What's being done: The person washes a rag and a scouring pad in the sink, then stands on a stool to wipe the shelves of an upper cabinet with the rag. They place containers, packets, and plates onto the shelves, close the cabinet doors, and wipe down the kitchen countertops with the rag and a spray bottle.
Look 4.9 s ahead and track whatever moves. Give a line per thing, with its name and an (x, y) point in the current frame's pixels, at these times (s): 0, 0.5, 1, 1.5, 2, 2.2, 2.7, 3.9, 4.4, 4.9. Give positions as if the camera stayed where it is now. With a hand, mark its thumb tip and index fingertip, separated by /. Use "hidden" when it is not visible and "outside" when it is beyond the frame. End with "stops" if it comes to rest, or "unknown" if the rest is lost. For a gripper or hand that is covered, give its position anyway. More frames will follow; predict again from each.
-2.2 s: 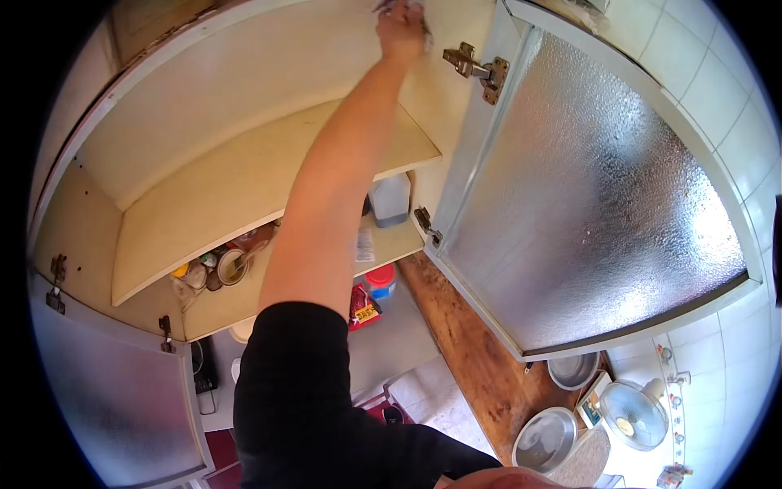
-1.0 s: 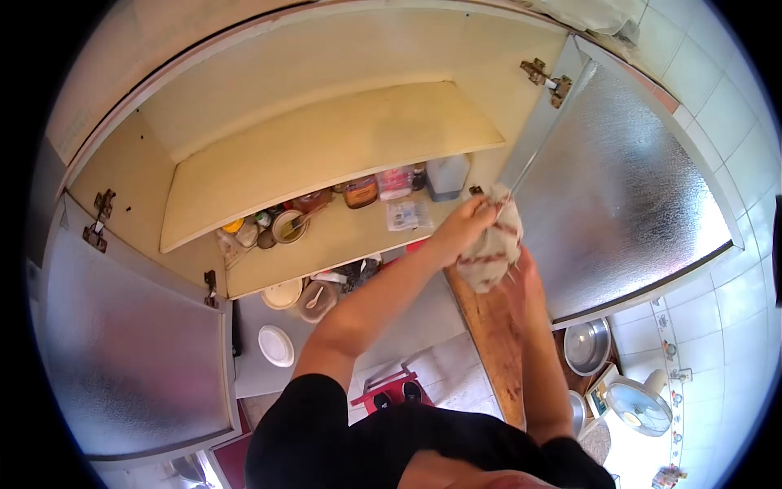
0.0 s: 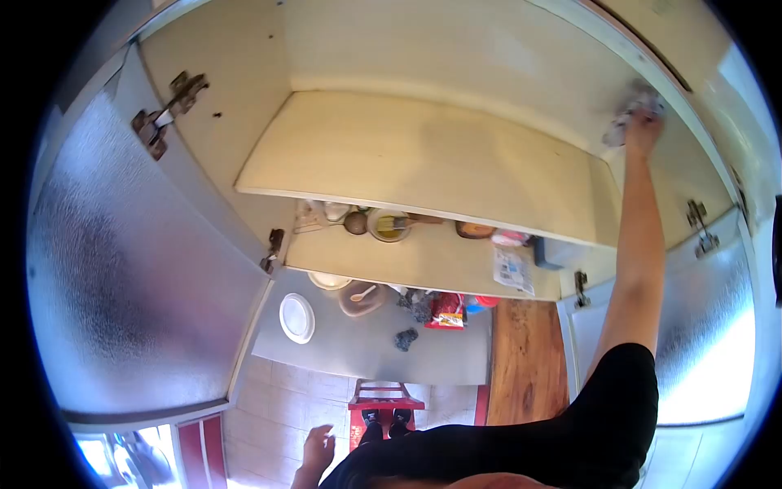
white rag with reddish stripes: (635, 112) (466, 18) (543, 82) (291, 25) (310, 46) (275, 4) (188, 41) (234, 208) (326, 129) (299, 92)
left hand: (331, 438)/(330, 428) (344, 420)/(342, 410) (342, 433)/(337, 425) (330, 452)/(324, 445) (325, 463)/(316, 455) (325, 470)/(317, 463) (315, 455)/(308, 447) (154, 419)/(138, 409) (157, 419)/(141, 406) (163, 425)/(148, 417)
right hand: (632, 109)/(642, 110) (492, 30)/(502, 15) (519, 84)/(541, 78) (300, 35)/(293, 22) (312, 34)/(312, 25) (259, 6)/outside (200, 73)/(184, 66) (231, 160)/(230, 146) (336, 170)/(327, 147) (298, 130)/(299, 106)

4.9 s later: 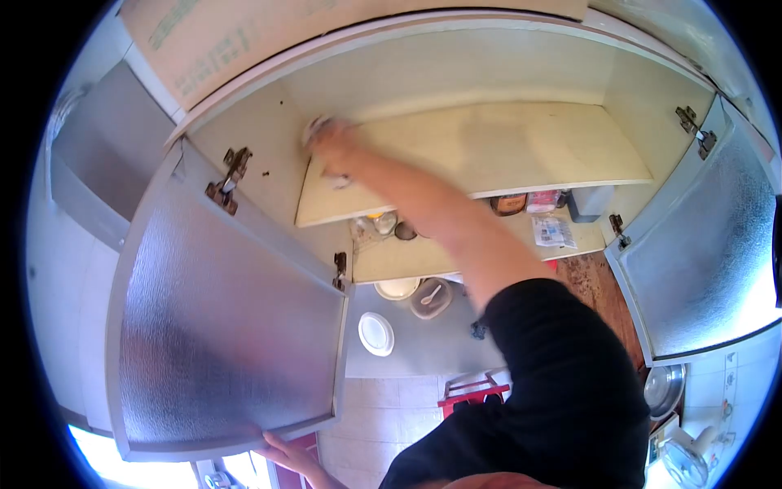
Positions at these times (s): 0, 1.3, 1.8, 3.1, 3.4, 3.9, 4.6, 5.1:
white rag with reddish stripes: (323, 139) (515, 156) (613, 206) (576, 253) (572, 251) (558, 250) (389, 279) (516, 347)
white packet with blue print: (552, 231) (552, 231) (552, 231) (563, 233) (550, 207) (540, 199) stops
left hand: (263, 434)/(247, 433) (276, 436)/(263, 435) (293, 439)/(271, 437) (545, 244)/(545, 217) (544, 214)/(541, 213) (547, 224)/(550, 209) (434, 330)/(434, 315) (432, 409)/(431, 398)
right hand: (332, 168)/(326, 150) (526, 192)/(529, 176) (619, 198)/(613, 188) (593, 237)/(599, 225) (572, 238)/(586, 228) (545, 249)/(558, 234) (399, 295)/(393, 283) (501, 336)/(505, 335)

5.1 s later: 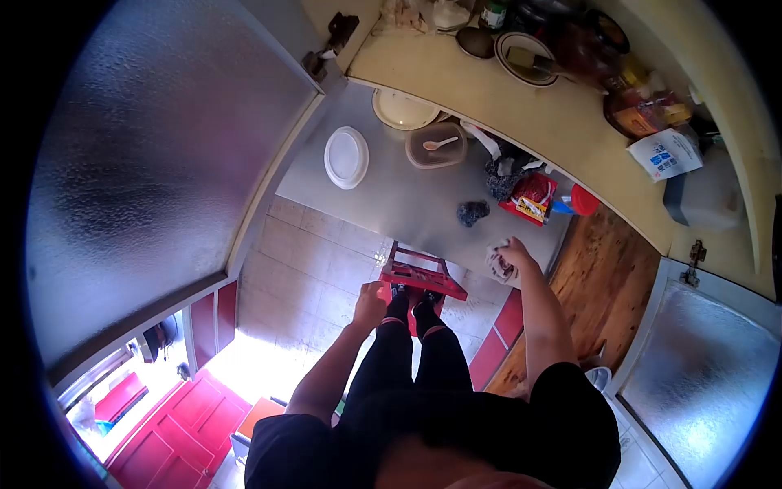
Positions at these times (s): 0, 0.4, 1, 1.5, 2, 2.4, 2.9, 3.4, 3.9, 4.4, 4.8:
white rag with reddish stripes: (500, 262) (508, 239) stops
cream enamel pot with lid: (404, 109) (404, 109) (404, 109) (404, 109) (403, 118) (386, 139) (358, 266) hidden hidden hidden hidden
plastic tub with brown lid and spoon: (436, 145) (436, 145) (435, 164) (441, 174) (444, 175) (443, 176) (480, 234) (569, 316) hidden hidden hidden
left hand: (377, 301)/(382, 284) (389, 300)/(391, 288) (393, 250)/(393, 241) (401, 129)/(398, 130) (385, 136)/(384, 132) (363, 164)/(362, 158) (316, 292)/(320, 282) outside/(176, 400) unknown
right hand: (498, 245)/(502, 246) (459, 162)/(459, 166) (459, 175)/(458, 174) (461, 187)/(461, 188) (465, 188)/(465, 189) (466, 190)/(466, 190) (507, 255)/(506, 251) (596, 344)/(588, 334) unknown

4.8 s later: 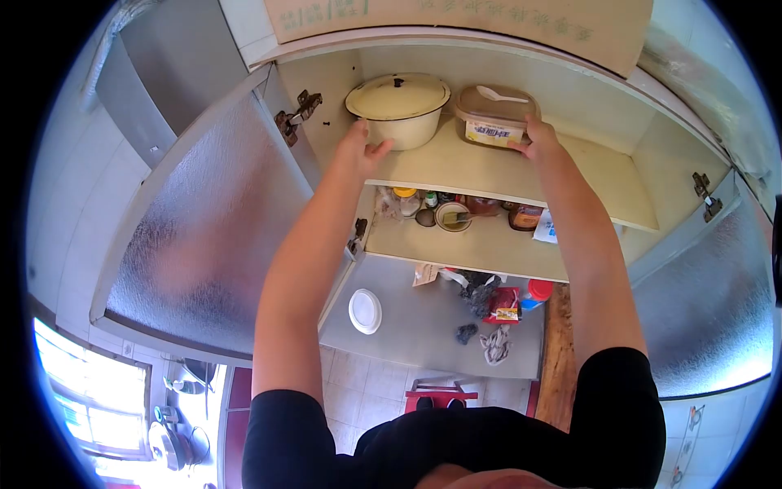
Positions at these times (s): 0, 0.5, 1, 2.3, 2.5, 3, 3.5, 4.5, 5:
black plastic bag with white handles: (478, 289) (478, 289) (478, 289) (518, 385) (554, 358) (564, 323) (638, 267) (652, 148) (656, 141)
left hand: (368, 122)/(368, 126) (392, 279)/(398, 272) (412, 398)/(409, 394) (520, 378)/(521, 353) (533, 370)/(538, 319) (545, 355)/(544, 338) (564, 346)/(566, 305) (456, 379)/(451, 365) (460, 377)/(457, 364)
right hand: (525, 113)/(522, 119) (522, 131)/(519, 142) (481, 324)/(494, 319) (525, 386)/(534, 364) (562, 356)/(573, 345) (585, 323)/(590, 309) (634, 264)/(629, 272) (629, 157)/(630, 148) (629, 145)/(630, 140)

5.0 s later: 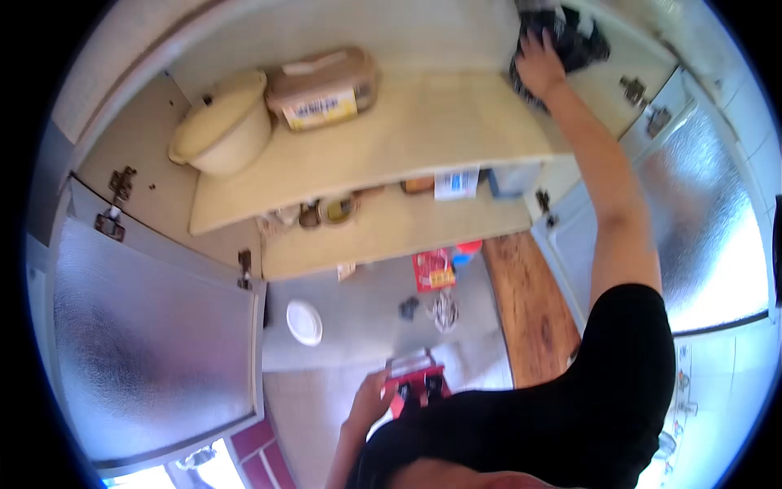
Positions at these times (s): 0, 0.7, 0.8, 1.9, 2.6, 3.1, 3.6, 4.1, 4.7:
plastic jar with red lid and blue label: (464, 253) (458, 254) (457, 255) (550, 102) (434, 55) (504, 49) (514, 58) stops
left hand: (395, 387)/(389, 372) (398, 409)/(390, 398) (397, 412)/(389, 402) (421, 403)/(419, 383) (399, 405)/(394, 386) (393, 401)/(389, 383) (397, 398)/(393, 382) (393, 417)/(388, 409) (394, 420)/(389, 411)
right hand: (522, 61)/(523, 55) (454, 249)/(475, 227) (453, 248)/(470, 225) (575, 85)/(603, 56) (441, 9)/outside (493, 8)/outside (449, 323)/(450, 318) (445, 275)/(454, 277) (448, 272)/(451, 273)

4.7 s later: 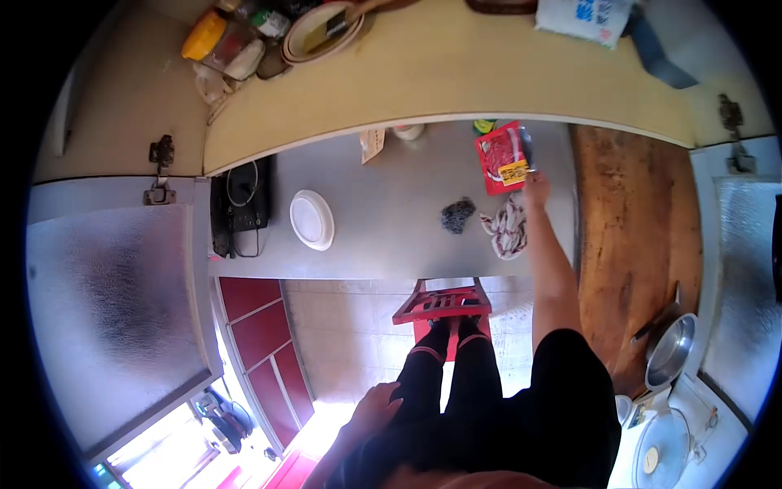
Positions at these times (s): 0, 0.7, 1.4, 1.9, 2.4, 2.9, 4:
red seasoning packet with yellow label: (505, 158) (503, 419) hidden hidden hidden hidden hidden
green bottle with yellow cap: (485, 126) (485, 126) (485, 126) (485, 126) (485, 126) (485, 126) (615, 380)
left hand: (399, 401)/(396, 384) (422, 429)/(422, 393) (281, 418)/(275, 403) (296, 415)/(291, 394) (314, 407)/(308, 384) (352, 409)/(346, 381) (362, 414)/(360, 392)
right hand: (526, 174)/(530, 178) outside/(599, 428) unknown

